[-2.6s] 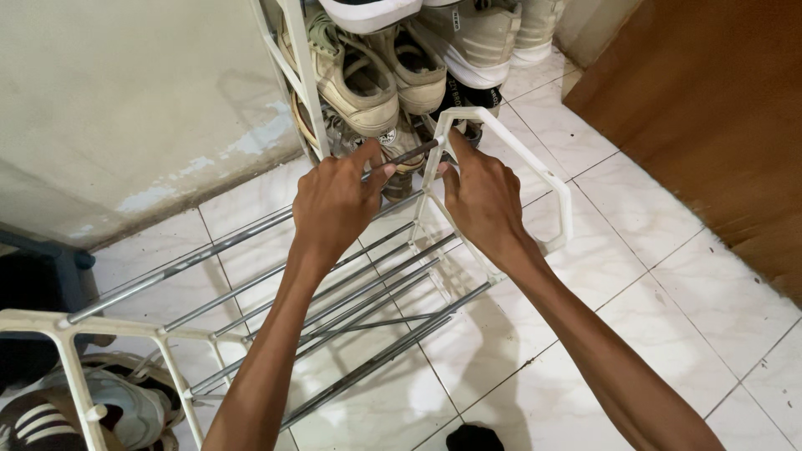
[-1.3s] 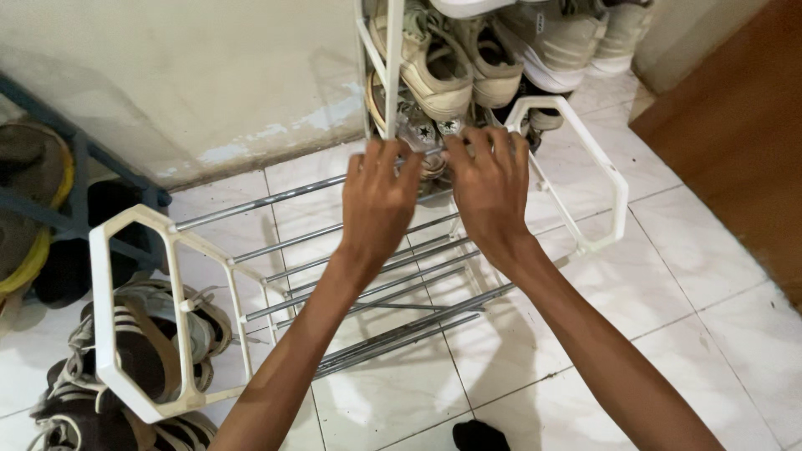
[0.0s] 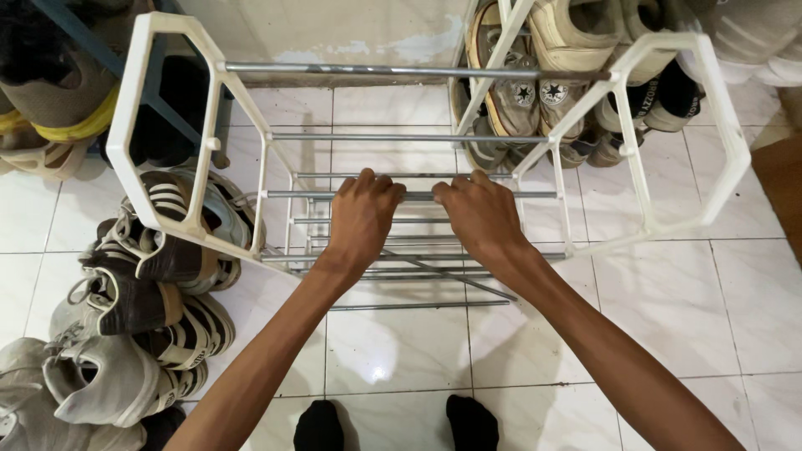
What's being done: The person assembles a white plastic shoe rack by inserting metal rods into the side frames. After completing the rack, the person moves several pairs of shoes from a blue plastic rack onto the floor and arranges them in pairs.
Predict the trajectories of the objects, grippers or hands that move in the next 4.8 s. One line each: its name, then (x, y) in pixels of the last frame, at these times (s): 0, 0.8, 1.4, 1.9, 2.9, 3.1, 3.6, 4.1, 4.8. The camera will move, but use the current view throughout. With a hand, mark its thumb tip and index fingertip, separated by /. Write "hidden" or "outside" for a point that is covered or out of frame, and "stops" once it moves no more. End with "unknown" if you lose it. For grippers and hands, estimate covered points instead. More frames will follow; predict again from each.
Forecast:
white plastic shoe rack with metal rods: (420, 182) (387, 168) stops
grey metal rod: (451, 276) (451, 276) (451, 276) (451, 276) (429, 257) (429, 257) (429, 262) (450, 269) (441, 229)
left hand: (396, 199)/(398, 195) (366, 172)/(363, 160) (383, 242)/(356, 177) (395, 234)/(391, 188) (426, 271)/(434, 265) (418, 273)/(429, 264) (407, 269)/(419, 255) (413, 274)/(424, 268) (379, 244)/(367, 231)
right hand: (451, 205)/(443, 200) (406, 172)/(408, 168) (392, 196)/(403, 164) (413, 229)/(422, 202) (475, 283)/(480, 280) (468, 281)/(468, 271) (463, 276)/(458, 265) (492, 280)/(487, 273) (420, 252)/(430, 245)

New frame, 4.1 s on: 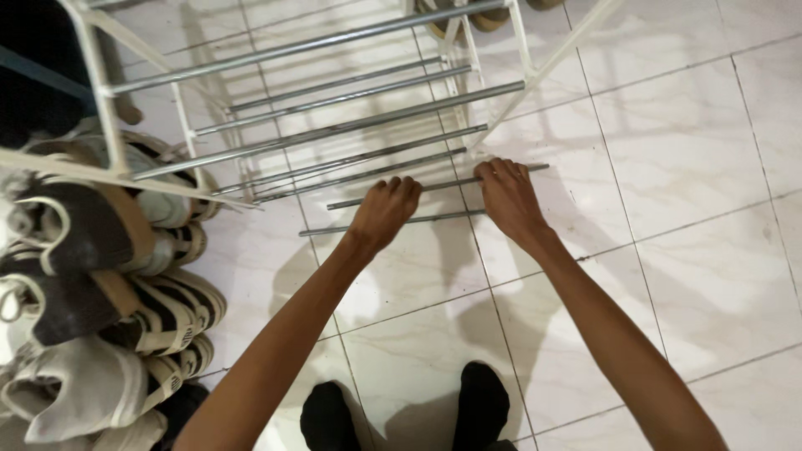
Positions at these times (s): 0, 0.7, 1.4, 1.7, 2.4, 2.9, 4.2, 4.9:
grey metal rod: (439, 185) (372, 162) (159, 94) (103, 39) outside outside outside outside
left hand: (396, 201)/(407, 191) (318, 166)/(298, 153) (119, 97)/(101, 80) (74, 62)/(56, 37) outside (12, 135)/outside (42, 178)/outside (35, 171)/outside
right hand: (486, 184)/(478, 177) (376, 162)/(387, 149) (195, 101)/(218, 80) (147, 59)/(179, 24) outside outside (103, 1)/outside outside

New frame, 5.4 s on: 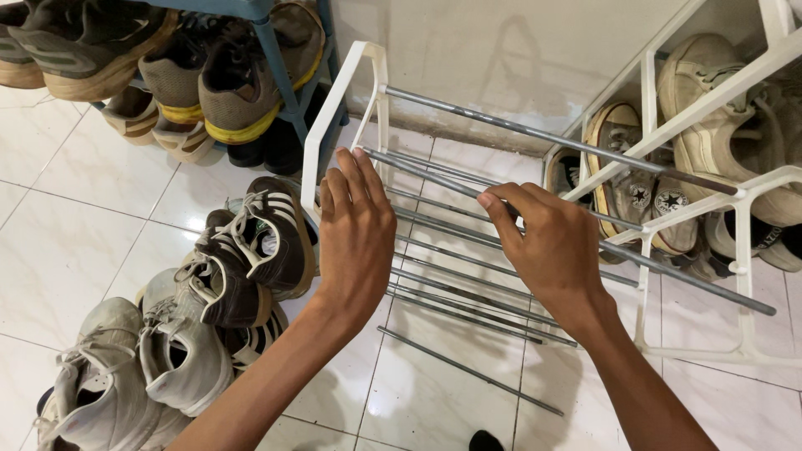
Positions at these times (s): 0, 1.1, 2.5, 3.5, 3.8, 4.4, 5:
white plastic shoe rack with metal rods: (508, 238) (502, 236) (508, 238) (511, 231) (521, 232) (524, 249) (524, 249)
grey metal rod: (564, 229) (561, 210) (550, 216) (558, 213) (581, 211) (562, 211) (503, 224)
left hand: (357, 213)/(354, 153) (354, 172)/(343, 156) (356, 173)/(353, 167) (358, 178)/(355, 162) (405, 187)/(372, 127) (593, 241)/(614, 186) (704, 266)/(719, 253)
right hand: (483, 200)/(491, 200) (469, 192)/(476, 192) (451, 197)/(467, 188) (452, 184)/(458, 186) (458, 184)/(469, 180) (637, 249)/(658, 220) (675, 342)/(717, 321)

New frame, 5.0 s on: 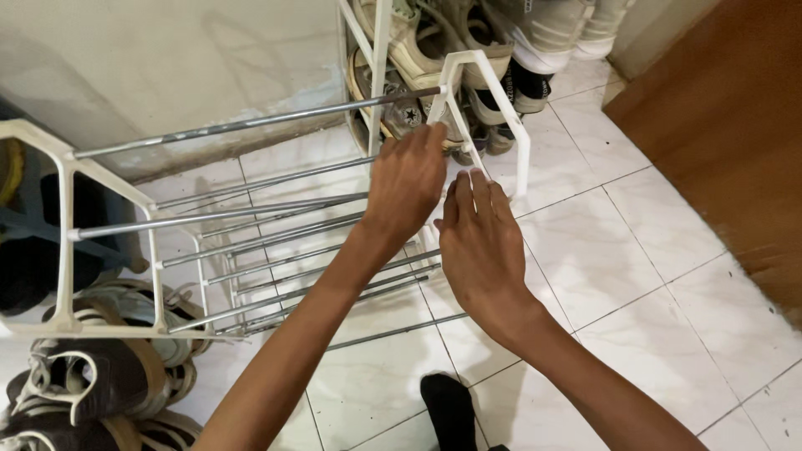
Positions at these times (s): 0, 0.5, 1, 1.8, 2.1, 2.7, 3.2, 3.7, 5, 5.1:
grey metal rod: (269, 209) (271, 204) (273, 191) (274, 186) (278, 184) (277, 186) (276, 189) (272, 197) (282, 211) (283, 214)
left hand: (439, 154)/(440, 140) (423, 186)/(440, 167) (424, 169)/(458, 142) (425, 161)/(458, 133) (439, 157)/(460, 134) (446, 155)/(450, 138) (442, 156)/(434, 149) (446, 159)/(435, 153) (429, 162)/(418, 166) (421, 164)/(417, 156)
right hand: (447, 225)/(464, 192) (438, 227)/(470, 200) (441, 222)/(469, 200) (445, 229)/(473, 198) (439, 227)/(464, 197) (435, 203)/(453, 175) (465, 183)/(476, 118) (458, 177)/(475, 118) (449, 166)/(468, 127) (435, 174)/(442, 135)

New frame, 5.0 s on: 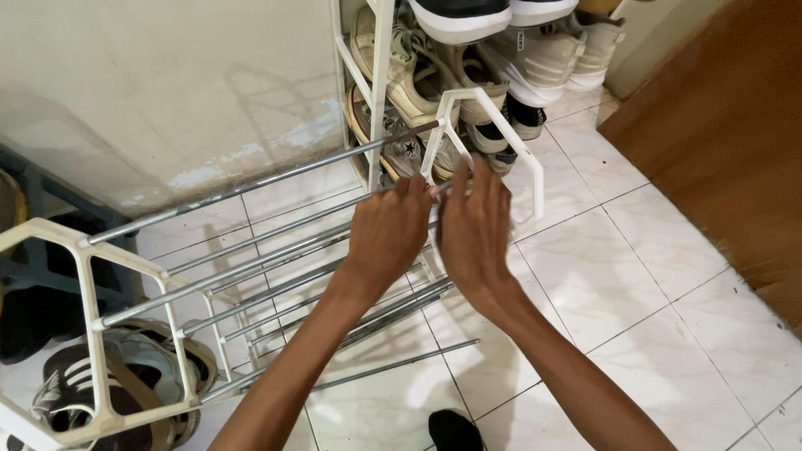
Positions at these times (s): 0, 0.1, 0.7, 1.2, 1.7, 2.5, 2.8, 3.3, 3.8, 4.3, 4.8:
white plastic shoe rack with metal rods: (313, 276) (314, 276) (325, 268) (319, 270) (321, 267) (332, 261) (325, 263) (314, 258) (314, 271) stops
grey metal rod: (286, 251) (286, 254) (297, 242) (293, 246) (296, 242) (306, 231) (300, 231) (293, 219) (295, 244) (289, 249) (297, 243)
left hand: (429, 195)/(418, 199) (421, 198)/(417, 190) (398, 211)/(392, 200) (396, 212)/(387, 201) (395, 207)/(383, 216) (383, 209)/(367, 211) (372, 211)/(364, 208) (381, 198)/(367, 199) (447, 197)/(430, 192) (448, 194)/(433, 192) (448, 194)/(434, 187)
right hand: (449, 197)/(466, 159) (435, 205)/(441, 168) (420, 201)/(418, 187) (403, 202)/(396, 188) (424, 208)/(406, 195) (390, 205)/(396, 192) (388, 200)/(402, 198) (412, 204)/(439, 158) (464, 199)/(479, 184) (475, 194)/(484, 181) (470, 193)/(483, 176)

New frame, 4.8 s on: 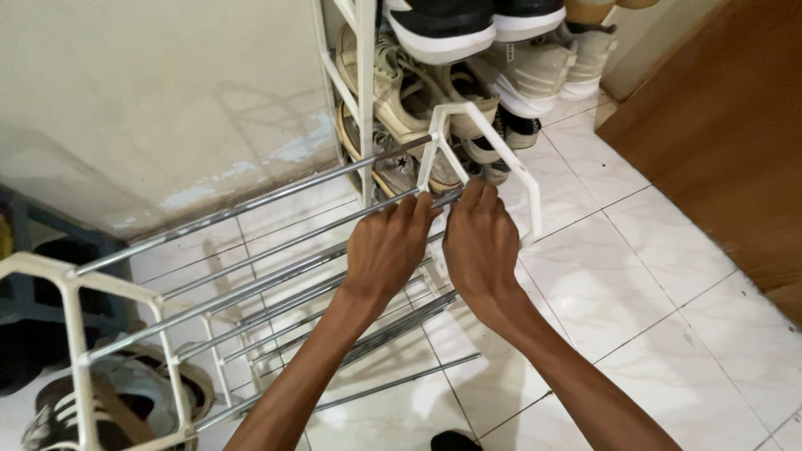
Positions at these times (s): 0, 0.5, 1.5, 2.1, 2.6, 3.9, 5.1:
white plastic shoe rack with metal rods: (301, 294) (311, 287) (212, 280) (220, 267) (228, 260) (203, 242) (215, 201)
grey metal rod: (278, 272) (288, 266) (172, 259) (159, 249) stops
left hand: (435, 213)/(421, 206) (400, 224)/(385, 223) (215, 254)/(213, 233) (262, 318)/(242, 299) (267, 316)/(265, 309) (235, 267)/(223, 265) (242, 247)/(233, 246)
right hand: (458, 211)/(470, 194) (415, 225)/(413, 194) (296, 212)/(291, 195) (276, 294)/(273, 267) (290, 301)/(303, 293) (252, 253)/(270, 245) (264, 234)/(275, 228)

